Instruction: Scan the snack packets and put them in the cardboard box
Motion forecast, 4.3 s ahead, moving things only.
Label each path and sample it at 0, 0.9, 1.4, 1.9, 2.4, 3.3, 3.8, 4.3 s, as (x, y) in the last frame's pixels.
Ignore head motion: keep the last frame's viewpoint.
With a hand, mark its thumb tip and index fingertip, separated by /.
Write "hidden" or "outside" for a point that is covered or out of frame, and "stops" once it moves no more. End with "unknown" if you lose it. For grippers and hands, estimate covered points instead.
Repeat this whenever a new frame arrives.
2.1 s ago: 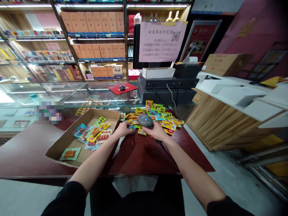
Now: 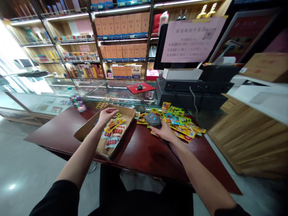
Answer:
gray handheld barcode scanner: (153, 120) (177, 126) (174, 126) (159, 127) (159, 126) (150, 120) (168, 123) (178, 126)
yellow snack packet with clear back: hidden (163, 132) (154, 130) (145, 118) (145, 119) (103, 122) stops
left hand: (120, 111)/(117, 110) (164, 134)/(166, 129) (156, 129)/(155, 124) (148, 119)/(143, 117) (147, 119)/(143, 117) (109, 109)/(107, 109) (148, 118)/(144, 117) (157, 131)/(160, 130)
right hand: (151, 127)/(151, 125) (173, 132)/(176, 133) (170, 133)/(171, 132) (157, 134)/(157, 130) (156, 133)/(156, 129) (147, 127)/(150, 128) (165, 129)/(167, 130) (174, 133)/(176, 133)

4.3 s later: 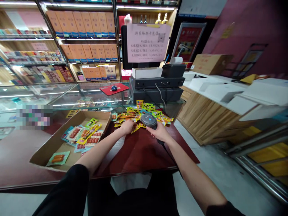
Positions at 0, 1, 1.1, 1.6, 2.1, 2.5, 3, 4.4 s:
gray handheld barcode scanner: (149, 121) (132, 127) (130, 127) (128, 126) (125, 126) (142, 123) (151, 124) (137, 127)
small yellow snack packet with clear back: (135, 127) (116, 121) (116, 121) (113, 121) (93, 124) stops
long yellow sausage packet: hidden hidden hidden hidden hidden hidden (126, 120) (120, 122)
left hand: (134, 128)/(137, 127) (116, 121)/(111, 117) (115, 122)/(110, 118) (111, 122)/(106, 118) (80, 120)/(78, 119) (121, 119)/(118, 117) (125, 125)/(126, 124) (116, 125)/(116, 123)
right hand: (146, 127)/(149, 127) (130, 134)/(130, 131) (129, 135)/(129, 131) (127, 134)/(126, 129) (124, 133)/(124, 130) (141, 129)/(141, 126) (150, 131)/(149, 126) (136, 135)/(134, 129)

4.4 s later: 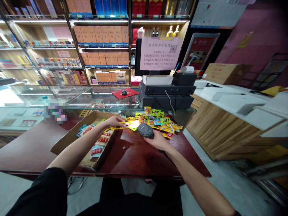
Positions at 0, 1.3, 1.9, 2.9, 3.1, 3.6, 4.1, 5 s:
gray handheld barcode scanner: (145, 130) (150, 129) (159, 131) (144, 136) (141, 136) (141, 134) (146, 139) (178, 150)
long yellow sausage packet: (129, 125) hidden (87, 136) stops
lime green snack packet: hidden hidden (134, 128) (132, 130) (132, 130) (131, 126) (96, 133) (96, 133)
left hand: (126, 127)/(126, 125) (128, 122)/(126, 121) (136, 130)/(134, 126) (136, 127)/(131, 127) (134, 128)/(130, 126) (131, 126)/(127, 124) (103, 124)/(99, 123) (151, 137)/(147, 134)
right hand: (145, 138)/(143, 132) (149, 135)/(149, 132) (158, 138)/(156, 132) (143, 143)/(142, 136) (140, 144)/(138, 138) (140, 142)/(139, 135) (143, 148)/(143, 141) (173, 158)/(174, 156)

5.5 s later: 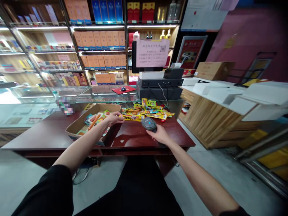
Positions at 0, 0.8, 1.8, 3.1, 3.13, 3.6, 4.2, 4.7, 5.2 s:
gray handheld barcode scanner: (149, 124) (142, 119) (160, 104) (136, 110) (136, 110) (136, 109) (150, 105) (161, 107) (151, 108)
long yellow and red snack packet: (133, 118) (117, 111) (122, 104) stops
lime green snack packet: hidden hidden (150, 106) (125, 108) (125, 108) (122, 108) (110, 118) stops
small yellow-orange snack packet: hidden hidden hidden (145, 100) (145, 100) (145, 100) (145, 100) (146, 103) (139, 103)
left hand: (125, 119)/(121, 116) (110, 114)/(105, 112) (150, 103)/(149, 101) (124, 101)/(120, 103) (124, 101)/(120, 103) (121, 101)/(118, 103) (139, 102)/(137, 101) (146, 103)/(143, 101) (139, 103)/(136, 103)
right hand: (147, 131)/(149, 130) (140, 127)/(142, 125) (157, 108)/(157, 106) (135, 116)/(134, 114) (135, 116)/(134, 114) (134, 114)/(134, 113) (148, 109)/(147, 106) (159, 111)/(158, 109) (149, 112)/(148, 109)

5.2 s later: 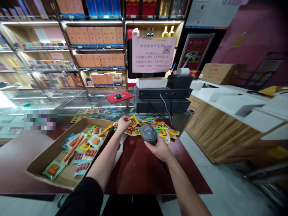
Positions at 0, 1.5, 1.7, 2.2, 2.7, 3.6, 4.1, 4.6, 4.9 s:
gray handheld barcode scanner: (148, 134) (125, 140) (124, 140) (159, 133) (167, 136) (134, 143) (130, 144) (128, 141) (150, 139)
small yellow-orange snack packet: (133, 119) (89, 126) (84, 137) (67, 175) stops
lime green snack packet: hidden hidden hidden hidden (146, 126) (123, 133) (109, 131) (94, 140) (83, 146)
left hand: (133, 121)/(130, 120) (83, 132)/(81, 130) (74, 134)/(72, 132) (148, 128)/(147, 124) (147, 126)/(147, 125) (119, 134)/(118, 133) (104, 134)/(102, 132) (98, 132)/(97, 130) (137, 127)/(136, 125)
right hand: (145, 141)/(144, 135) (122, 151)/(120, 143) (122, 151)/(120, 142) (156, 140)/(155, 134) (163, 142)/(163, 138) (131, 153)/(130, 148) (127, 154)/(126, 149) (126, 151)/(125, 146) (147, 146)/(147, 140)

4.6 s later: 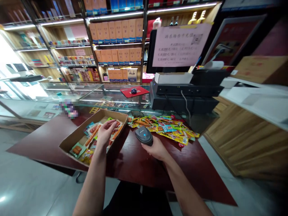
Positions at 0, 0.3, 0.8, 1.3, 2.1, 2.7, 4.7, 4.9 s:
gray handheld barcode scanner: (144, 135) (167, 136) (191, 141) (178, 140) (157, 137) (137, 135) (151, 129) (152, 129)
lime green snack packet: (111, 130) (102, 135) stops
light blue snack packet: (168, 128) (168, 126) (169, 122) (161, 127) (144, 126) hidden (94, 130) (94, 130)
long yellow sausage packet: hidden hidden hidden hidden (174, 142) (174, 142) (137, 130) (136, 131)
left hand: (117, 122)/(116, 121) (155, 123)/(152, 121) (172, 131)/(173, 125) (162, 127)/(159, 125) (143, 126)/(138, 124) (107, 121)/(102, 119) (140, 127)/(139, 124) (140, 127)/(139, 124)
right hand: (142, 144)/(141, 140) (164, 143)/(163, 137) (186, 146)/(185, 142) (174, 146)/(173, 141) (154, 144)/(153, 137) (136, 144)/(134, 137) (148, 138)/(147, 134) (148, 138)/(147, 133)

